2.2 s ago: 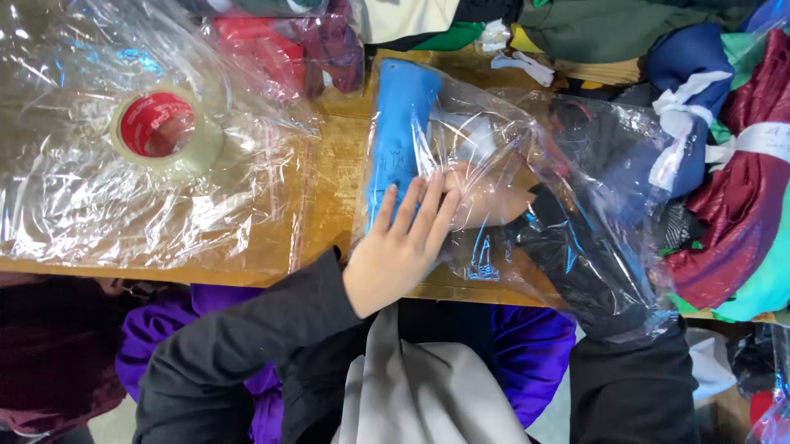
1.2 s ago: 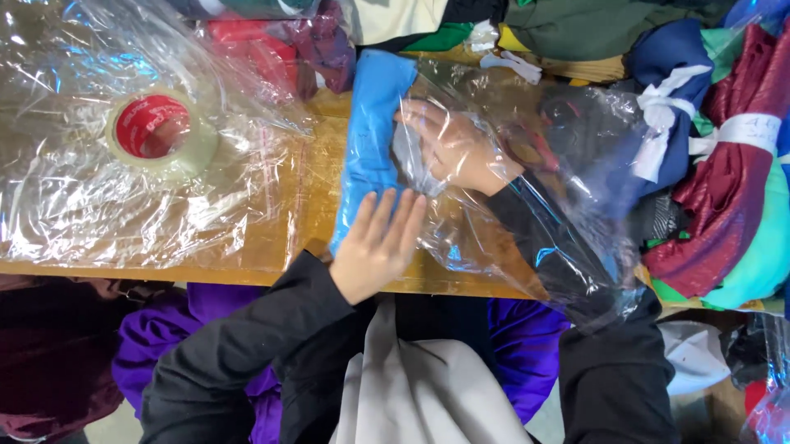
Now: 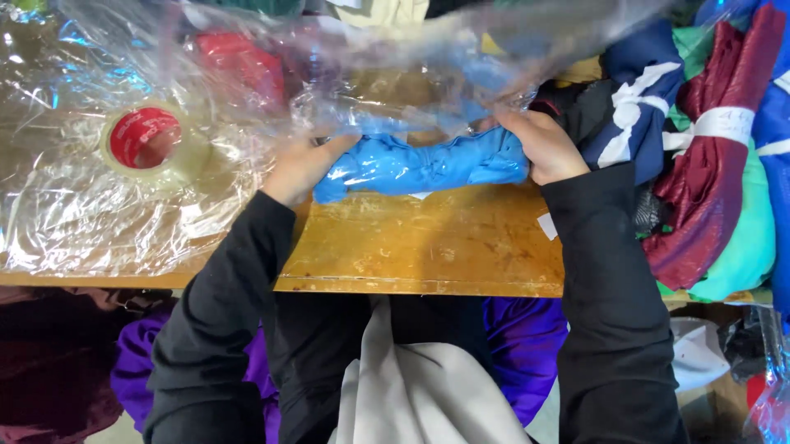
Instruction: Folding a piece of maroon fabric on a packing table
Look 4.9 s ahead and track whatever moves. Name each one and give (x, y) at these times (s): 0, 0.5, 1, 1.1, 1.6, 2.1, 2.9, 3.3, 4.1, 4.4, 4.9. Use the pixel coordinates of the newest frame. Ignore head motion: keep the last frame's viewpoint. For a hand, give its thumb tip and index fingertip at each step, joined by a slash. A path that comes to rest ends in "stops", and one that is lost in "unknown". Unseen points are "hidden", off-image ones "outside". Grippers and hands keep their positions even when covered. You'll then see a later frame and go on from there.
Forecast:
light blue fabric roll: (422, 164) (414, 167) (412, 208) (412, 206) (410, 202) (409, 203) (409, 204) (406, 209) (411, 203) (410, 203) (403, 87)
clear plastic bag: (413, 80) (415, 111) (406, 114) (403, 115) (405, 112) (402, 111) (401, 94) (402, 96) (400, 106) (396, 106) (375, 58)
maroon fabric bundle: (712, 154) (712, 154) (712, 154) (712, 154) (733, 123) (629, 97) (499, 128) (518, 125) (512, 79) (558, 80) (622, 89)
white cloth tie strip: (723, 123) (723, 123) (723, 123) (723, 123) (721, 120) (636, 102) (516, 124) (493, 136) (528, 141) (545, 127) (633, 76)
left hand: (362, 142)/(357, 135) (337, 130)/(335, 135) (342, 153)/(342, 168) (336, 144)/(344, 148) (339, 130)/(349, 132) (340, 131)/(343, 127) (341, 139)/(342, 126) (334, 137)/(324, 117) (344, 153)/(331, 124) (361, 167)/(354, 143) (331, 83)/(317, 61)
right hand: (486, 102)/(489, 131) (486, 109)/(484, 117) (472, 151)/(474, 142) (483, 154)/(482, 131) (697, 129)/(762, 106) (678, 96)/(595, 72) (529, 117)/(514, 120) (484, 141)/(478, 140) (516, 130)/(548, 95) (540, 119)/(572, 98) (645, 83)/(646, 76)

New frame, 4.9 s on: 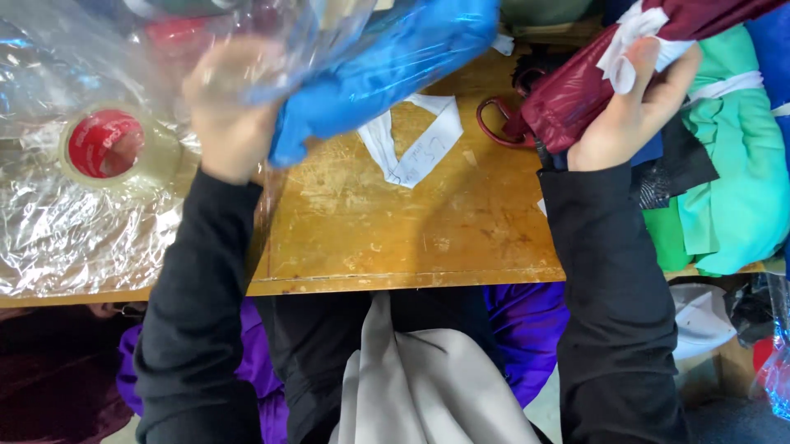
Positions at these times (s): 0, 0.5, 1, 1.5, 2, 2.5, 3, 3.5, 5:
light blue fabric roll: (377, 72) (412, 72) stops
clear plastic bag: (339, 43) (403, 50) stops
maroon fabric bundle: (623, 62) (502, 90) (508, 108) (427, 203) (420, 209) (395, 200) (396, 197) (395, 197) (399, 206)
white cloth tie strip: (636, 43) (504, 113) (478, 168) (448, 218) (431, 202) (402, 195) (406, 188) (406, 186) (406, 173)
left hand: (295, 74)/(276, 50) (365, 11)/(233, 7) (388, 80)/(395, 34) (361, 159)/(391, 140) (358, 198)/(358, 216) (352, 186)/(383, 163) (391, 208)/(396, 177) (395, 191)/(397, 174) (400, 162)/(401, 140)
right hand: (649, 50)/(650, 40) (517, 116)/(513, 106) (482, 141)/(478, 110) (449, 205)/(432, 195) (538, 185)/(440, 158) (427, 165)/(415, 147) (433, 148)/(438, 148) (449, 123)/(460, 120) (427, 170)/(427, 166)

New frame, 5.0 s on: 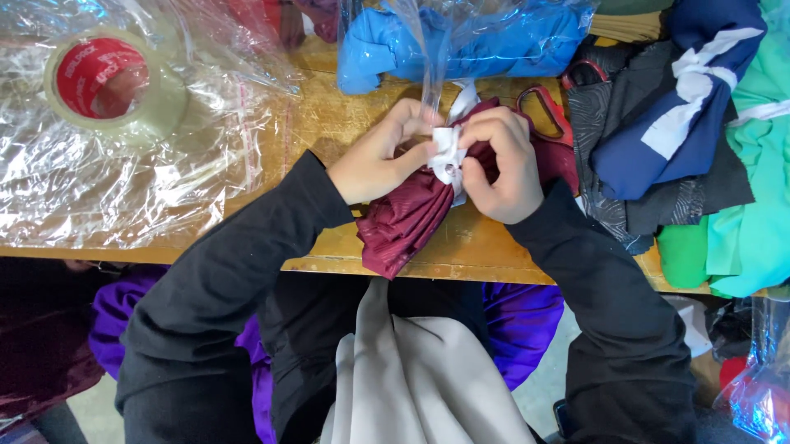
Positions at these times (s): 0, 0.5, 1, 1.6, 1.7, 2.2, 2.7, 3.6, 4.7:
white cloth tie strip: (447, 157) (457, 162) (432, 133) (452, 158) (439, 187) (441, 196) (441, 200) (587, 178) (510, 214)
left hand: (437, 143)/(441, 119) (440, 154)/(448, 116) (419, 116)/(410, 66) (435, 179)/(428, 162) (427, 182)/(434, 163) (428, 170)/(429, 161) (425, 178)/(430, 162) (432, 178)/(406, 137) (410, 124)/(427, 125)
right hand: (467, 156)/(468, 152) (485, 144)/(485, 145) (430, 181)/(457, 168) (455, 163)/(460, 165) (462, 174)/(460, 195) (438, 179)/(455, 171) (441, 172)/(458, 177) (598, 123)/(580, 120) (476, 139)/(470, 108)

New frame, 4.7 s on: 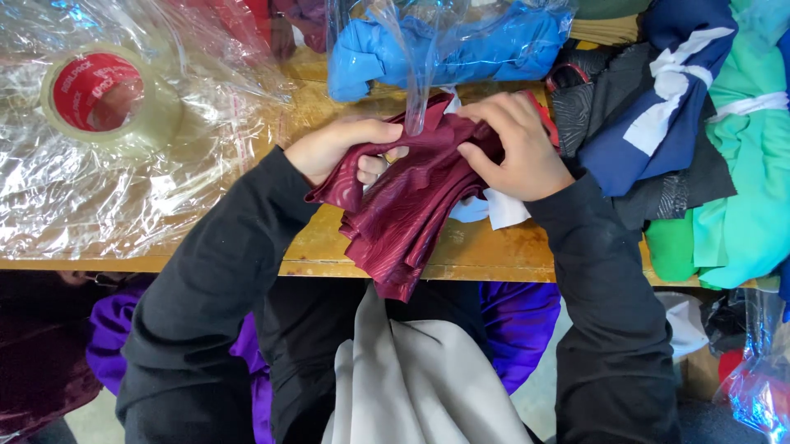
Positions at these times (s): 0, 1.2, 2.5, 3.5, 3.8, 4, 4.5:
maroon fabric bundle: (413, 191) (408, 187) (419, 201) (419, 217) stops
maroon fabric piece: hidden hidden (364, 133) (321, 107) (370, 121) (378, 146) (412, 148)
left hand: (400, 130)/(417, 130) (385, 125)/(390, 117) (460, 233)/(438, 175) (295, 66)/(315, 64) (376, 109)/(387, 107) (386, 121)/(388, 132) (398, 127)/(396, 126)
right hand: (465, 143)/(458, 113) (451, 168)/(446, 144) (467, 138)/(466, 130) (554, 75)/(526, 72) (548, 73)/(534, 90) (614, 81)/(541, 110) (501, 146)/(495, 115)

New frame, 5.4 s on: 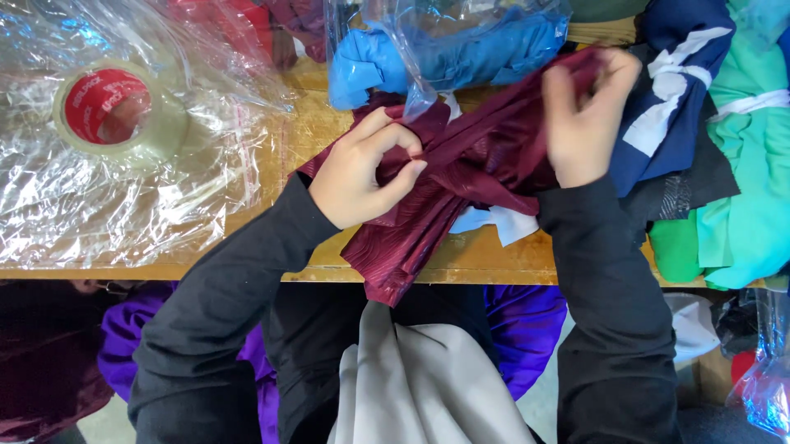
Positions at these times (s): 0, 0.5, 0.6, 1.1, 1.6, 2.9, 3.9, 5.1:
maroon fabric piece: (451, 142) (429, 148) (427, 148) (432, 146) (437, 127) (436, 151) (432, 147) (528, 45)
left hand: (421, 161)/(412, 159) (402, 170)/(429, 135) (403, 168)/(431, 124) (409, 186)/(421, 110) (392, 115)/(376, 66) (437, 179)/(436, 175) (313, 99)/(318, 94) (258, 55)/(290, 50)
right hand: (557, 73)/(591, 59) (450, 169)/(448, 148) (448, 193)/(450, 151) (481, 149)/(461, 158) (526, 134)/(504, 131) (440, 172)/(460, 151) (525, 124)/(506, 117) (735, 37)/outside

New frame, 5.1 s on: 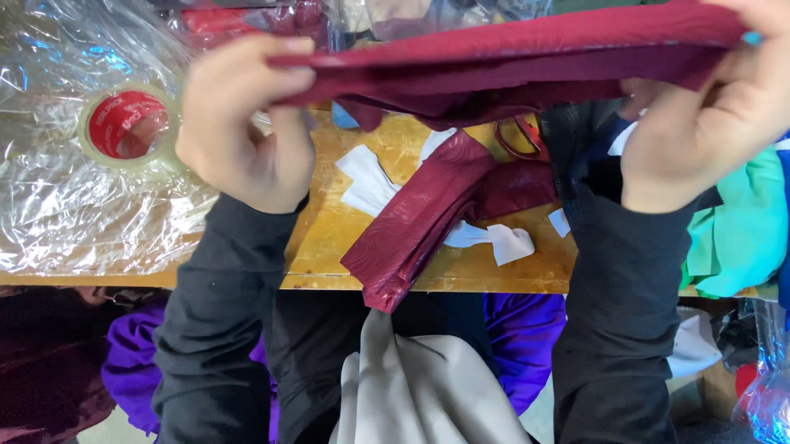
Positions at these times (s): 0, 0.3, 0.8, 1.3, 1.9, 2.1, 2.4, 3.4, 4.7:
maroon fabric bundle: (430, 210) (430, 210) (430, 210) (430, 210) (430, 210) (430, 210) (430, 210) (413, 223) (408, 225)
maroon fabric piece: (506, 72) (448, 118) (451, 92) (412, 139) (400, 136) (403, 136) (396, 132) (392, 140) (386, 148)
left hand: (270, 81)/(297, 77) (224, 63)/(223, 59) (238, 37)/outside (291, 75)/(299, 73) (358, 128)/(358, 117) (385, 156)/(383, 128) (366, 110)/(355, 123) (374, 118)/(372, 128) (373, 120)/(369, 129)
right hand: (695, 63)/(707, 1) (691, 97)/(662, 43) (693, 74)/(687, 28) (623, 85)/(593, 69) (475, 106)/(463, 104) (484, 96)/(470, 99) (471, 96)/(518, 80) (440, 173)/(442, 156) (424, 165)/(423, 147)

